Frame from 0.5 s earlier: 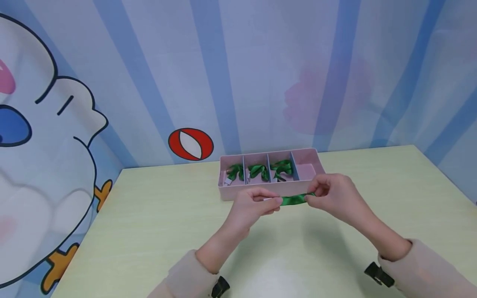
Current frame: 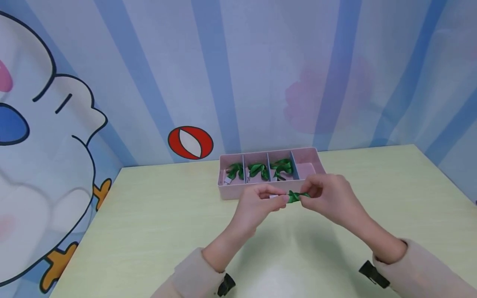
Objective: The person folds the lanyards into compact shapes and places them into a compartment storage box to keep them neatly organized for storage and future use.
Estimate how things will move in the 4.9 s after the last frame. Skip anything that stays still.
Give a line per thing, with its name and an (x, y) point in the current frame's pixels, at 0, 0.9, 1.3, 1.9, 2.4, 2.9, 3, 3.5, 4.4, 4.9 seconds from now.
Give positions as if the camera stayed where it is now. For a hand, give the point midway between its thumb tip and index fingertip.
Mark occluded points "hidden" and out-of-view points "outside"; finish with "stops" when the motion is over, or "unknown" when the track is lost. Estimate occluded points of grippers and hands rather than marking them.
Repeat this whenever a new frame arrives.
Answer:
green lanyard: (294, 197) (290, 195) (286, 191) (286, 195) (288, 196) (285, 199) (285, 198) (286, 201) (288, 210) (290, 204)
left hand: (283, 192) (284, 190) (283, 188) (274, 190) (276, 190) (275, 193) (275, 194) (277, 195) (281, 208) (281, 203)
right hand: (297, 195) (289, 190) (282, 190) (280, 193) (286, 197) (287, 196) (284, 193) (287, 194) (289, 203) (298, 188)

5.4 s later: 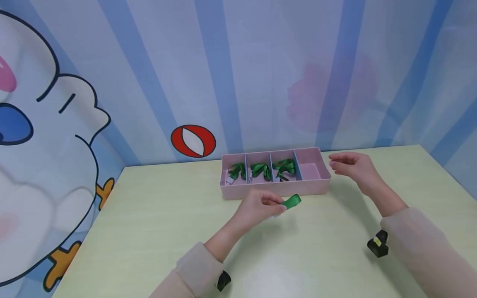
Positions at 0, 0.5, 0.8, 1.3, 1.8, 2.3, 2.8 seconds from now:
green lanyard: (291, 201) (291, 198) (291, 195) (300, 181) (309, 165) (313, 157) hidden
left hand: (282, 202) (282, 199) (284, 195) (291, 183) (301, 168) (306, 159) unknown

